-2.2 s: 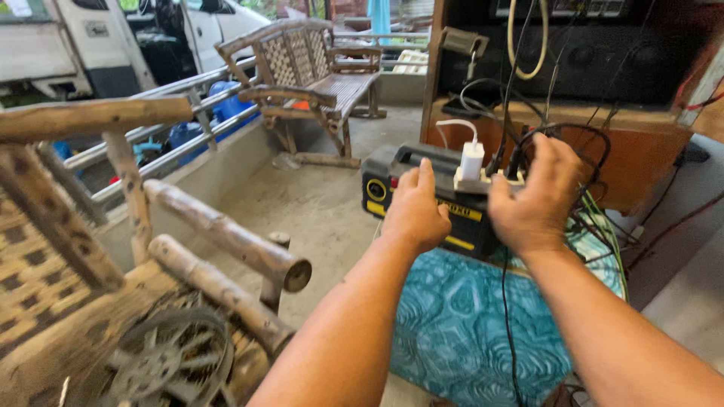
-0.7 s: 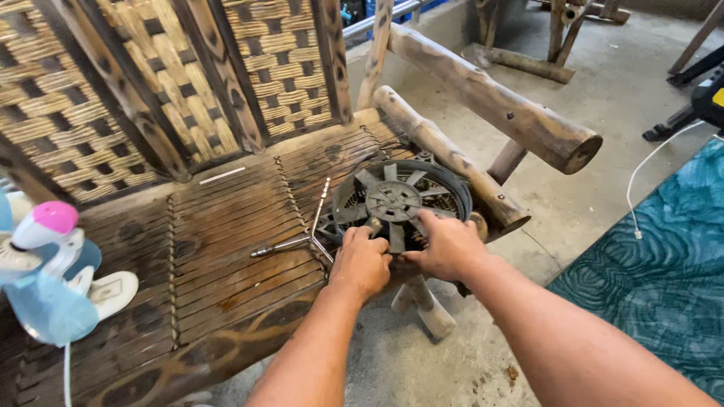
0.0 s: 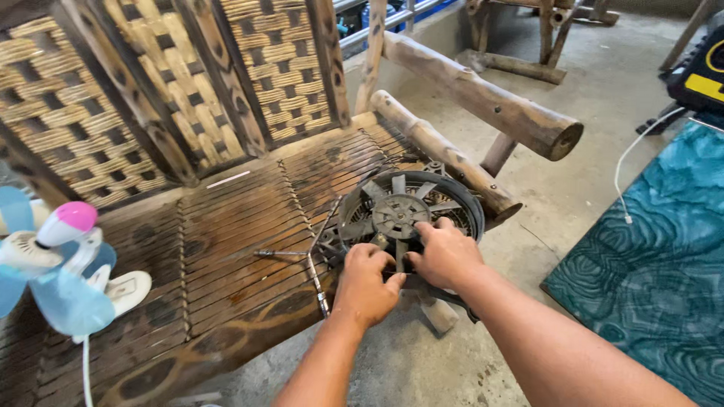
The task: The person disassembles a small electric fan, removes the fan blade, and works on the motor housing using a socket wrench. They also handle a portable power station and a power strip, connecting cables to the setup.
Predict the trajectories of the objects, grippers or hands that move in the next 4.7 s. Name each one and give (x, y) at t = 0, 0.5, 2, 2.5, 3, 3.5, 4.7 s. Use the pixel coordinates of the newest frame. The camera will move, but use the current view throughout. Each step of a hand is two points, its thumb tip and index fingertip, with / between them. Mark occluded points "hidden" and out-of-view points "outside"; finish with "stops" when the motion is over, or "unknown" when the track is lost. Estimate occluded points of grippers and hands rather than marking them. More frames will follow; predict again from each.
Y-shaped metal socket wrench: (309, 253) (309, 253) (309, 253) (306, 250) (337, 191) (418, 110) (396, 105)
left hand: (403, 278)/(393, 263) (410, 248)/(380, 207) (398, 238)/(384, 212) (323, 262)/(321, 229) (351, 219)/(355, 207) (388, 178)/(409, 174) (396, 171)/(389, 171)
right hand: (411, 258)/(420, 228) (415, 260)/(421, 226) (403, 225)/(409, 211) (402, 227)/(410, 208) (405, 232)/(410, 204) (412, 213)/(401, 199) (399, 228)/(408, 205)

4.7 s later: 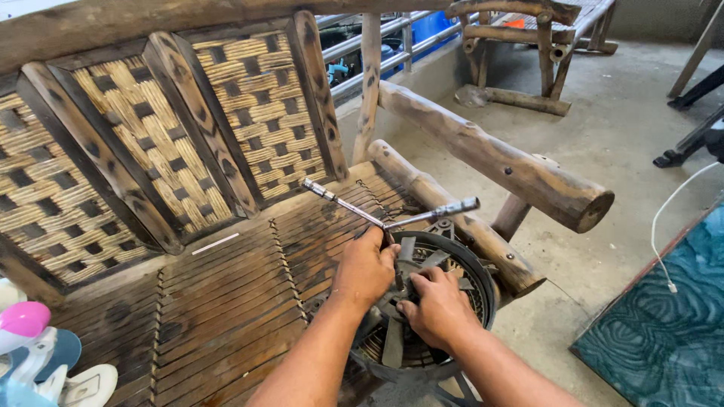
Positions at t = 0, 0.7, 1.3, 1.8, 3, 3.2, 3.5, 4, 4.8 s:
Y-shaped metal socket wrench: (386, 227) (406, 224) (410, 232) (390, 229) (423, 232) (424, 232) (392, 229) (403, 231) (322, 263)
left hand: (395, 246)/(388, 244) (410, 246)/(402, 240) (413, 251)/(413, 248) (407, 246)/(397, 242) (419, 255)/(420, 245) (415, 254)/(419, 242) (409, 249)/(396, 243) (408, 251)/(404, 244) (354, 264)/(354, 268)

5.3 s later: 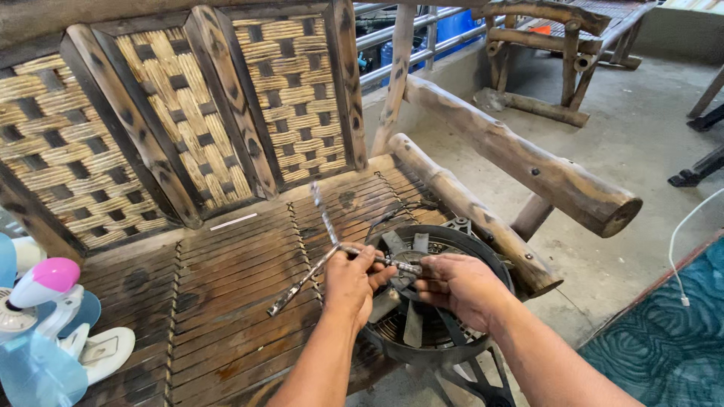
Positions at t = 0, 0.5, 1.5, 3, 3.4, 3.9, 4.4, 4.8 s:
black round fan shroud with grille: (432, 292) (432, 292) (425, 296) (428, 295) (431, 296) (426, 294) (417, 292) (413, 292)
gray fan blade: (412, 277) (412, 277) (425, 279) (322, 258) stops
Y-shaped metal socket wrench: (338, 245) (347, 232) (300, 309) stops
round gray fan motor: hidden hidden hidden (427, 288) (422, 292) (424, 293) (416, 290) (407, 287)
left hand: (370, 247)/(369, 251) (375, 233)/(374, 234) (413, 332)/(418, 281) (415, 294)/(416, 287) (403, 299)/(403, 279) (430, 334)/(404, 271) (423, 323)/(398, 286) (404, 315)/(391, 283)
right hand: (429, 261)/(421, 265) (450, 256)/(443, 261) (461, 255)/(460, 261) (437, 307)/(446, 296) (435, 307)/(444, 306) (488, 241)/(496, 233) (481, 284)/(487, 313) (478, 277)/(479, 307)

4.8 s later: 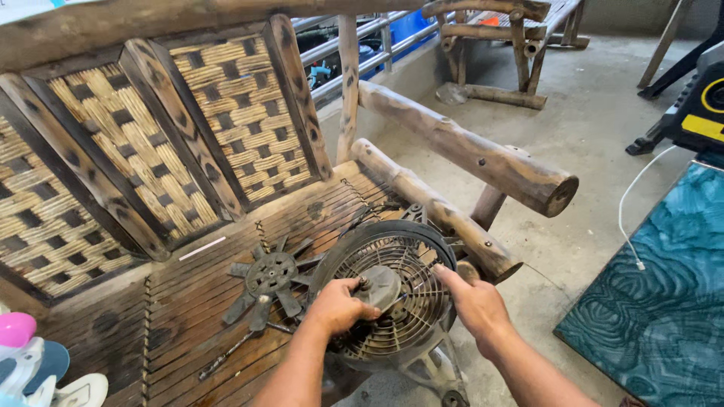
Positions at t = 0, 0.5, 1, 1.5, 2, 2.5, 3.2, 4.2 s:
black round fan shroud with grille: (385, 292) (377, 294) (371, 289) (363, 289) (359, 292) (369, 297) (378, 303) (394, 307)
round gray fan motor: (378, 288) (374, 287) (358, 283) (352, 282) (344, 285) (346, 282) (357, 287) (383, 291)
left hand: (377, 316)/(363, 286) (387, 295)/(360, 288) (363, 280)/(349, 281) (356, 278)/(349, 276) (348, 274)/(349, 279) (354, 267)/(353, 276) (374, 272)/(361, 280) (393, 280)/(365, 282)
right hand: (441, 270)/(446, 298) (426, 269)/(439, 290) (405, 264)/(431, 279) (399, 261)/(422, 272) (394, 267)/(419, 282) (408, 273)/(430, 294) (433, 287)/(447, 317) (388, 317)/(386, 319)

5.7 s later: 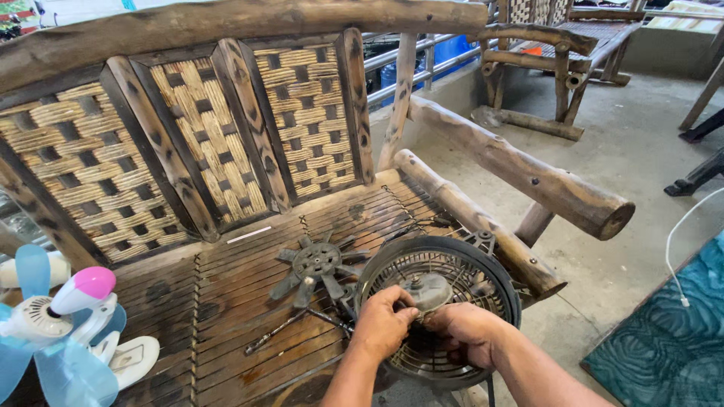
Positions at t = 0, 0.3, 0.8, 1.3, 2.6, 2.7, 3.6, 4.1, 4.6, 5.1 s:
left hand: (416, 312)/(412, 309) (418, 315)/(413, 301) (419, 304)/(420, 284) (423, 305)/(417, 284) stops
right hand: (427, 323)/(432, 327) (429, 322)/(432, 322) (433, 313)/(433, 309) (433, 312)/(436, 310) (435, 299)/(442, 305) (435, 301)/(442, 305) stops

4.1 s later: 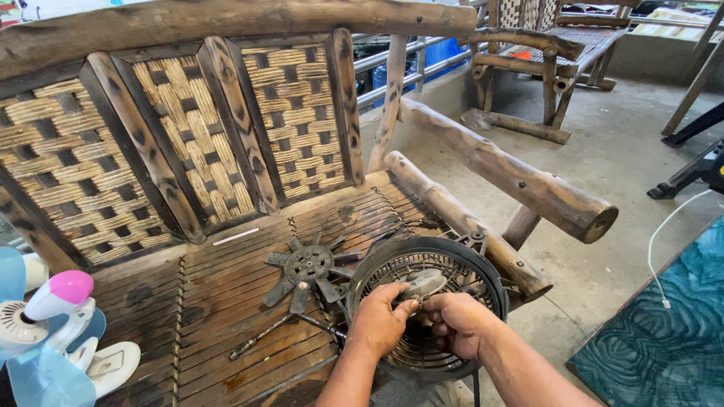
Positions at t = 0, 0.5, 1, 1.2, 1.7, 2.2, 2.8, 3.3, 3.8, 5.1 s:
right hand: (424, 306)/(433, 309) (423, 307)/(432, 310) (421, 306)/(430, 310) (425, 307)/(425, 311) (425, 306)/(417, 309) (424, 308)/(416, 308) (426, 305)/(416, 307) (427, 305)/(417, 308) (426, 305)/(415, 308) (433, 302)/(428, 302)

